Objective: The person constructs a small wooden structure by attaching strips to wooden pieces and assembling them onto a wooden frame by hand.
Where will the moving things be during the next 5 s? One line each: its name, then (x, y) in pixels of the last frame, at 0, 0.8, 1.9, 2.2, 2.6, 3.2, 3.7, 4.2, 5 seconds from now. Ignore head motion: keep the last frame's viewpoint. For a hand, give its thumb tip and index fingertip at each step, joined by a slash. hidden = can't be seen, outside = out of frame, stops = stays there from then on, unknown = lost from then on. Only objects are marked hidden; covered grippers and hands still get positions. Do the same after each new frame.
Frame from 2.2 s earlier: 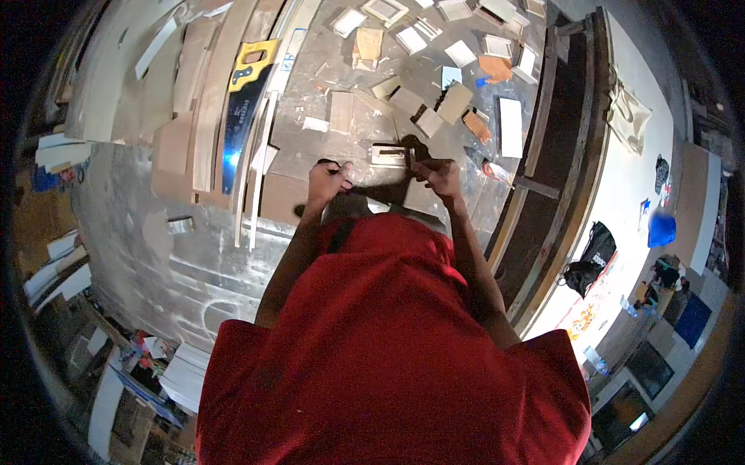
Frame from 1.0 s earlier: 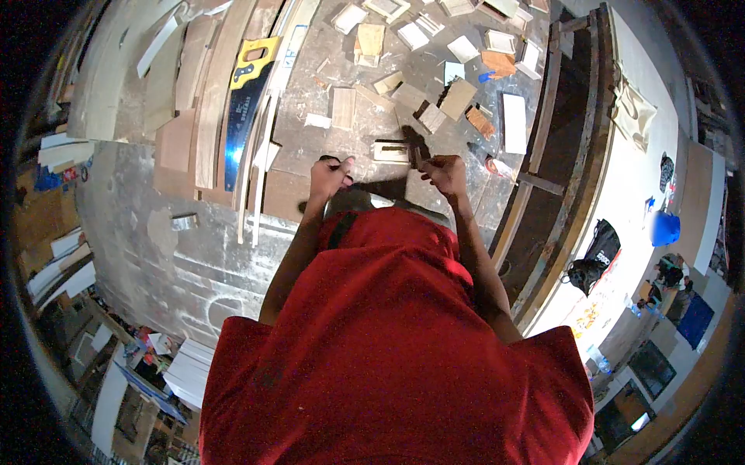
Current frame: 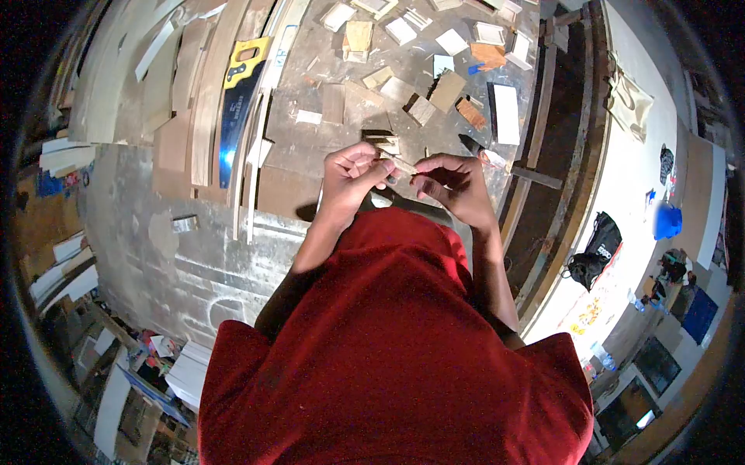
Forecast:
small flat wooden strip: (399, 164) (401, 184) (405, 146) (405, 146) (405, 147) (404, 148) (422, 168) (441, 187) (501, 190)
left hand: (390, 164)/(385, 165) (390, 179)/(391, 180) (338, 194)/(336, 196) (336, 194)/(334, 197) (337, 195)/(335, 196) (337, 196)/(337, 198) (288, 208)/(289, 178) unknown
right hand: (418, 182)/(414, 174) (417, 197)/(417, 195) (413, 154)/(412, 153) (413, 154)/(412, 153) (412, 155)/(410, 154) (410, 155)/(410, 152) (428, 174)/(429, 177) (449, 194)/(452, 194) (504, 203)/(502, 201)

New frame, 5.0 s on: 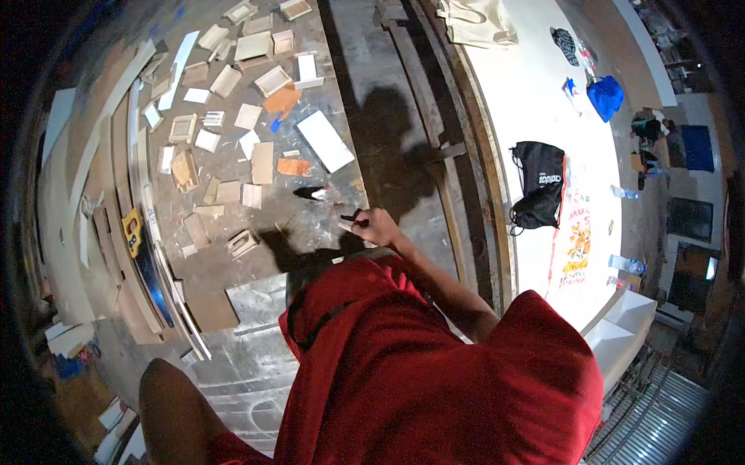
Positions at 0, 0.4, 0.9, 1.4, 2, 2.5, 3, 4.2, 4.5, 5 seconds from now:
small flat wooden strip: (348, 219) (341, 217) (266, 268) (157, 319) (129, 338) (145, 350) (282, 284) (366, 210) stops
hand saw with yellow handle: (143, 262) (143, 262) (143, 262) (143, 262) (152, 266) (135, 271) (170, 94) (386, 207) (407, 208) (400, 214)
left hand: outside outside (182, 298)/(152, 274) (155, 318)/(154, 317) (130, 343)/(128, 340) (144, 350)/(146, 351) (286, 280)/(287, 277) (370, 207)/(369, 208) (364, 216)/(365, 209) (361, 217)/(365, 209)
right hand: (356, 229)/(358, 226) (348, 226)/(351, 221) (278, 262)/(277, 260) (164, 311)/(164, 306) (125, 238)/(127, 217) (111, 252)/(115, 236) (331, 44)/(340, 19) (396, 201)/(398, 203) (423, 210)/(422, 206) (423, 250)/(431, 237)

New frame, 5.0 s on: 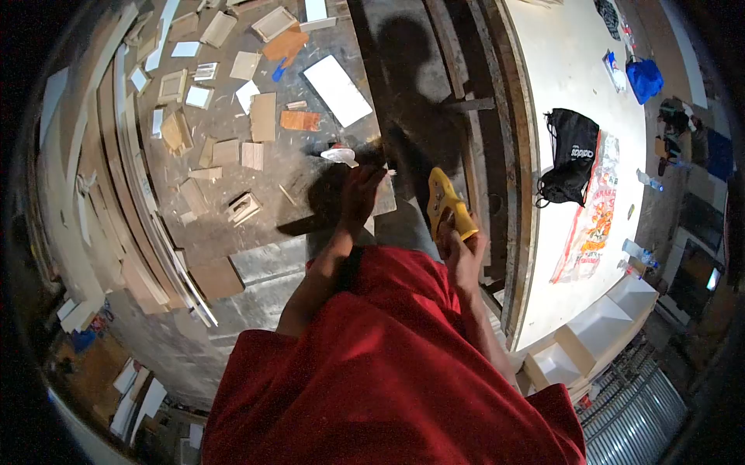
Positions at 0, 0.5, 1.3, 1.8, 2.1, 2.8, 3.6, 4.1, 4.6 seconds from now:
hand saw with yellow handle: (425, 183) (401, 182) (389, 174) (384, 150) (381, 130) (388, 150) (395, 154) (422, 151) (390, 159)
right hand: (449, 231)/(459, 216) (420, 244)/(424, 222) (418, 242)/(418, 231) (415, 226)/(421, 206) (417, 213)/(421, 194) (415, 221)/(416, 214) (419, 203)/(419, 195) (439, 208)/(440, 206) (411, 217)/(412, 208)

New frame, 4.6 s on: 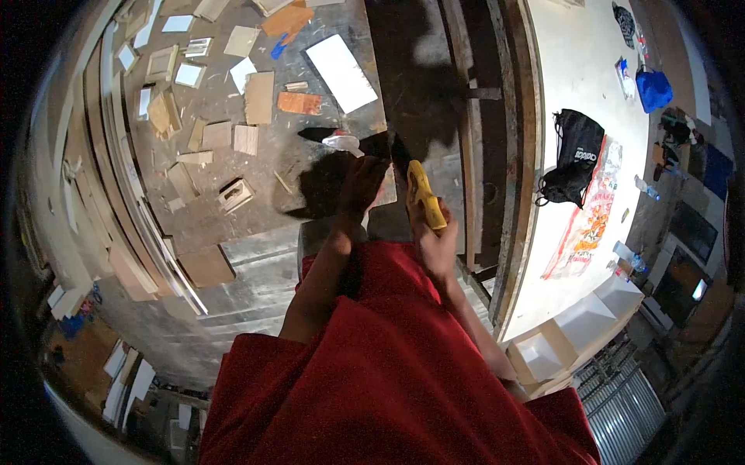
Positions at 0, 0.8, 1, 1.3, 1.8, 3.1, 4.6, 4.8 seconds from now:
small flat wooden strip: hidden (406, 179) (413, 186) (428, 205) (435, 209) (437, 206) (196, 287) (177, 293)
hand saw with yellow handle: (407, 163) (451, 179) (451, 173) (444, 152) (446, 149) (431, 151) (126, 181) (115, 227)
left hand: (379, 180)/(386, 163) (400, 185)/(399, 180) (407, 193)/(409, 189) (424, 208)/(425, 205) (432, 214)/(434, 214) (433, 211)/(434, 209) (196, 293)/(195, 286) (175, 298)/(175, 293)
right hand: (416, 217)/(419, 207) (460, 231)/(464, 217) (463, 236)/(468, 220) (445, 218)/(457, 206) (443, 210)/(459, 199) (444, 212)/(452, 191) (115, 214)/(142, 196) (80, 199)/(93, 193)

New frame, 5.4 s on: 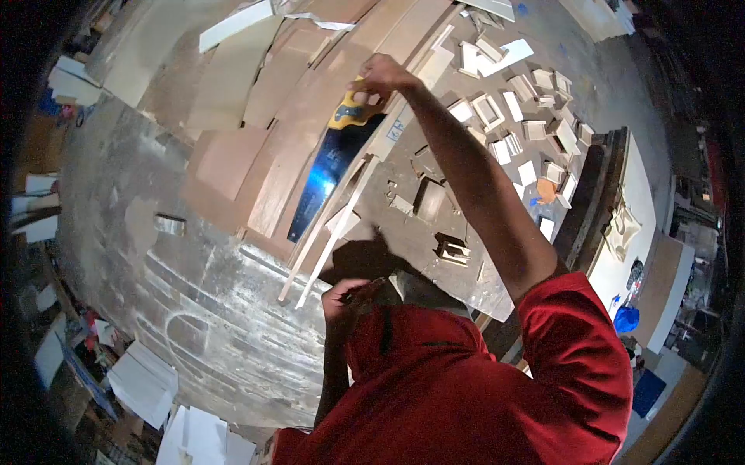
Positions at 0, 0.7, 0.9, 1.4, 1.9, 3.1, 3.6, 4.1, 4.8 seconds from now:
small flat wooden strip: (362, 289) (474, 290) (482, 296) (480, 267) (473, 258) (471, 259) (470, 259) (471, 259) (488, 278)
left hand: (369, 294)/(367, 281) (471, 282)/(470, 276) (482, 291)/(482, 284) (437, 261)/(435, 251) (429, 261)/(424, 253) (427, 259)/(421, 254) (427, 259)/(422, 254) (427, 258)/(421, 253) (462, 279)/(461, 248)
right hand: (349, 90)/(368, 87) (478, 297)/(476, 293) (485, 303)/(483, 299) (483, 269)/(481, 270) (478, 261)/(479, 260) (474, 262)/(476, 260) (474, 264)/(475, 260) (474, 263)/(476, 259) (490, 279)/(488, 279)

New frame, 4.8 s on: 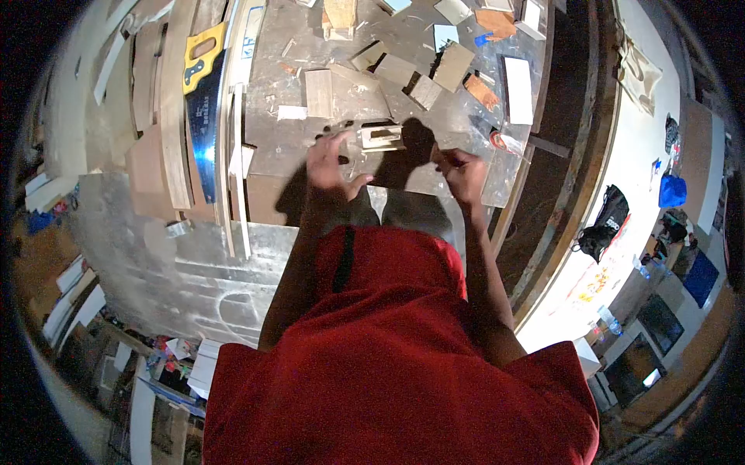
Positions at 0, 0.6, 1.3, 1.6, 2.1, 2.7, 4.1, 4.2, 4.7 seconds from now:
small flat wooden strip: (436, 155) (461, 178) (421, 216) (428, 222) (444, 233) (489, 267) (634, 284) (640, 287) (658, 264)
thin glue applicator stick: (518, 153) (518, 153) (518, 153) (518, 153) (518, 153) (521, 153) (604, 262) (609, 263) (627, 240)
left hand: (373, 169)/(349, 130) (398, 158)/(397, 110) (419, 218)/(415, 213) (428, 232)/(422, 229) (447, 242)/(445, 234) (491, 277)/(489, 271) (636, 283)/(641, 266) (643, 285)/(647, 270) (662, 258)/(664, 245)
right hand: (439, 156)/(440, 157) (465, 179)/(462, 180) (430, 222)/(428, 221) (440, 224)/(436, 219) (525, 199)/(533, 190) (539, 167)/(542, 165) (639, 281)/(643, 276) (644, 282)/(648, 282) (656, 263)/(664, 265)

